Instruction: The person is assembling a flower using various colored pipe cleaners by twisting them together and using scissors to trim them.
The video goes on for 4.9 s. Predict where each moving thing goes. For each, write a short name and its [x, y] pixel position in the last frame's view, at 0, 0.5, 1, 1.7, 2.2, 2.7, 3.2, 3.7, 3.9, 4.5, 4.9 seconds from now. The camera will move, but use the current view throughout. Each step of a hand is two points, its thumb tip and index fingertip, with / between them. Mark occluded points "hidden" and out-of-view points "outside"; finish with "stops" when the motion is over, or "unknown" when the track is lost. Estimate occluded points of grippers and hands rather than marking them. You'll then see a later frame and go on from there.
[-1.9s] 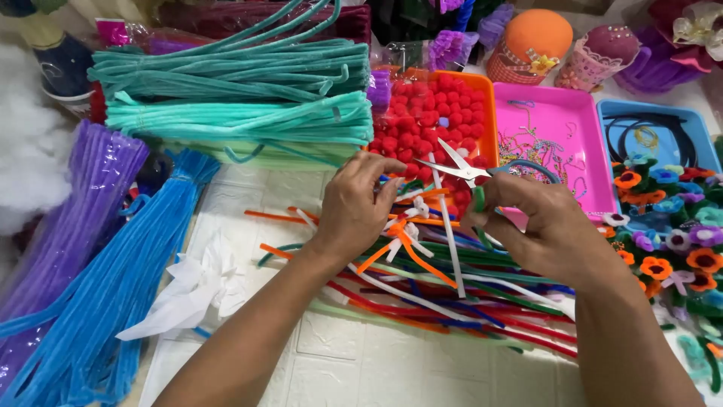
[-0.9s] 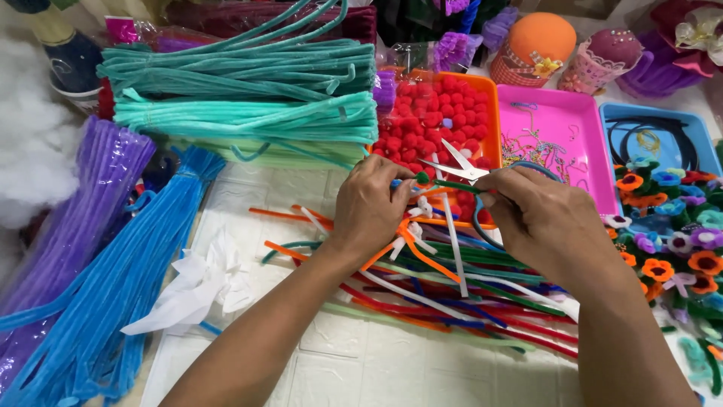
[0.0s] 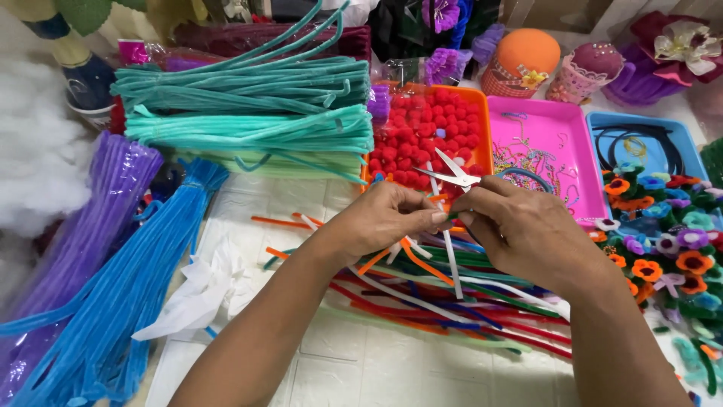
dark green pipe cleaner: [454, 216] [455, 209] [450, 210] [441, 185] [435, 188] [431, 185] [432, 180] [424, 185] [423, 182] [433, 209] [428, 183]
left hand: [446, 216]/[443, 233] [443, 215]/[448, 219] [446, 211]/[439, 226] [430, 186]/[437, 186] [430, 186]/[441, 172] [424, 171]/[427, 162] [431, 182]/[444, 165] [434, 192]/[443, 184] [428, 182]/[434, 178] [431, 183]/[433, 176] [424, 173]/[422, 168]
right hand: [469, 214]/[453, 213] [478, 204]/[464, 206] [462, 206]/[460, 213] [455, 194]/[462, 201] [451, 192]/[447, 200] [445, 198]/[431, 204] [444, 194]/[435, 216] [432, 199]/[415, 214] [434, 196]/[421, 202] [445, 197]/[438, 202] [436, 199]/[437, 179]

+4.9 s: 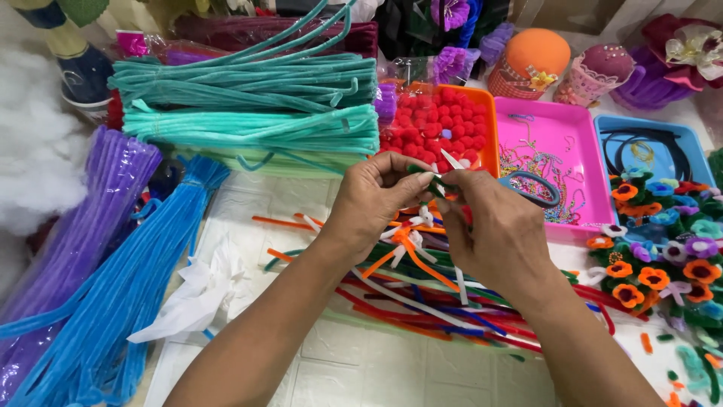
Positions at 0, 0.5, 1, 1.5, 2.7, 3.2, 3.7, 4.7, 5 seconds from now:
dark green pipe cleaner: [434, 185] [431, 181] [433, 186] [434, 191] [444, 198] [456, 195] [460, 238] [411, 271] [411, 272]
left hand: [430, 175]/[428, 169] [434, 179]/[430, 173] [432, 183]/[427, 177] [434, 196]/[437, 186] [446, 184]/[445, 190] [436, 202]/[437, 198] [433, 277]/[433, 271] [407, 277]/[409, 275] [408, 279]/[410, 277]
right hand: [442, 202]/[444, 182] [450, 195]/[441, 178] [440, 197]/[439, 183] [456, 189]/[450, 201] [460, 193]/[458, 199] [476, 179]/[480, 164] [486, 212]/[462, 206] [437, 265]/[411, 269] [438, 265]/[408, 271]

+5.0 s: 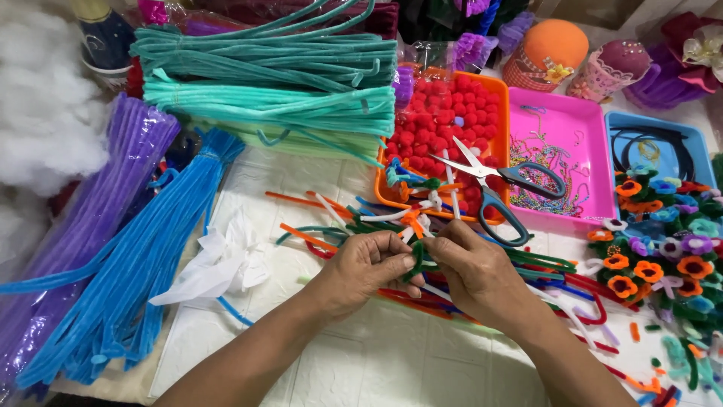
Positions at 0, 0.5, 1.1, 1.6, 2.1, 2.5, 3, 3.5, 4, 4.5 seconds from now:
dark green pipe cleaner: [418, 256] [427, 250] [413, 243] [388, 259] [418, 281] [415, 274] [405, 285] [404, 324] [415, 333] [407, 323]
left hand: [415, 262]/[416, 260] [397, 241]/[397, 237] [384, 232]/[397, 212] [387, 217]/[387, 221] [405, 237]/[409, 230] [418, 251]/[420, 238] [419, 258]/[424, 261] [421, 279]/[437, 275] [437, 311]/[442, 282] [422, 298]/[435, 284]
right hand: [444, 250]/[415, 254] [466, 241]/[445, 248] [453, 269]/[435, 265] [397, 312]/[379, 306] [428, 254]/[405, 259] [422, 252]/[420, 256] [432, 253]/[421, 236] [445, 281]/[445, 280] [441, 294]/[444, 287] [456, 297]/[436, 277]

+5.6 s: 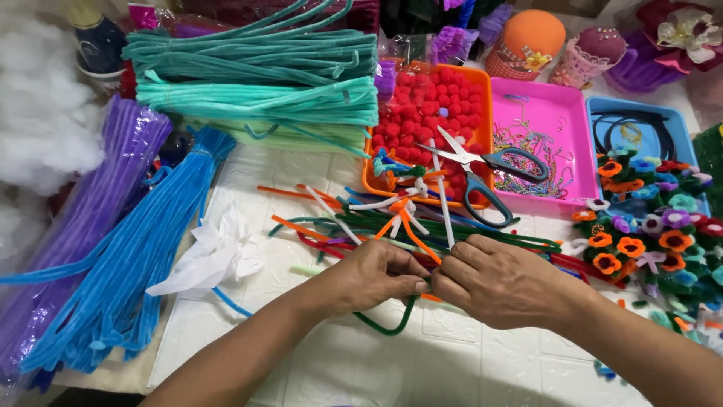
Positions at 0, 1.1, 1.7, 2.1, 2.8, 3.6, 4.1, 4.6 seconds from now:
dark green pipe cleaner: [408, 313] [443, 262] [438, 260] [426, 269] [418, 214] [419, 220] [443, 232] [419, 217]
left hand: [426, 288]/[433, 282] [425, 264]/[420, 269] [427, 268]/[421, 273] [424, 248]/[427, 245] [424, 209]/[425, 205] [389, 193]/[399, 199] [402, 204]/[408, 206] [404, 214]/[407, 209]
right hand: [440, 285]/[448, 283] [450, 245]/[467, 275] [441, 246]/[459, 265] [442, 223]/[432, 242] [423, 229]/[413, 251] [441, 236]/[423, 233] [473, 202]/[457, 209] [436, 224]/[431, 230]

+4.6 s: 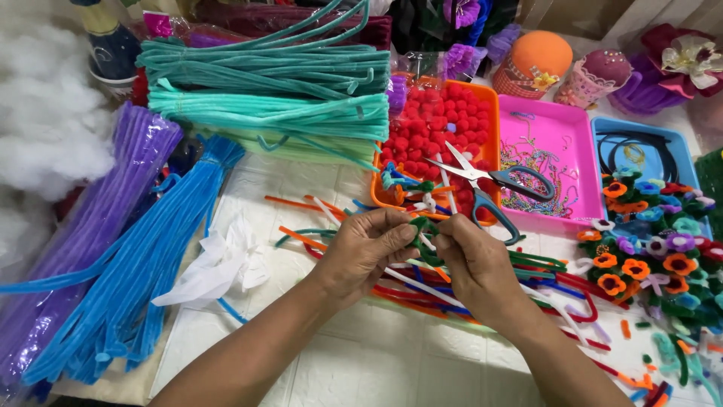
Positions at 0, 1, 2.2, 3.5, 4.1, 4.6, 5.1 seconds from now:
dark green pipe cleaner: [426, 232] [429, 242] [458, 235] [460, 235] [444, 205] [451, 209] [451, 209]
left hand: [411, 228]/[414, 223] [432, 247]/[426, 241] [437, 269]/[451, 251] [439, 275]/[438, 266] [427, 254]/[426, 247] [419, 248]/[421, 245] [418, 243]/[422, 243]
right hand: [443, 239]/[437, 245] [440, 241]/[425, 227] [509, 192]/[505, 196] [500, 180]/[493, 187] [481, 184]/[451, 187] [428, 232]/[428, 250] [430, 225]/[424, 232]

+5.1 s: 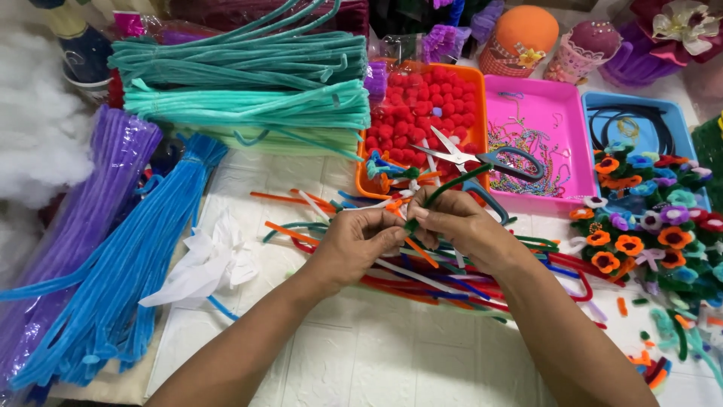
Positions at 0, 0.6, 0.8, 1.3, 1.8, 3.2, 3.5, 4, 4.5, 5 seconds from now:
dark green pipe cleaner: [436, 194] [433, 192] [426, 196] [421, 185] [391, 166] [399, 171] [400, 165] [418, 167] [412, 163] [418, 160]
left hand: [405, 231]/[409, 230] [406, 229]/[410, 238] [407, 233]/[410, 239] [406, 230]/[408, 222] [398, 210]/[399, 198] [427, 189]/[426, 204] [431, 181]/[425, 196] [439, 184]/[437, 192] [433, 181]/[428, 189] [420, 186]/[423, 180]
right hand: [415, 212]/[410, 219] [418, 214]/[409, 217] [415, 219]/[407, 223] [413, 210]/[407, 210] [400, 216]/[394, 211] [436, 208]/[434, 216] [438, 200]/[433, 204] [447, 197]/[441, 204] [449, 187]/[445, 187] [478, 198]/[501, 164]

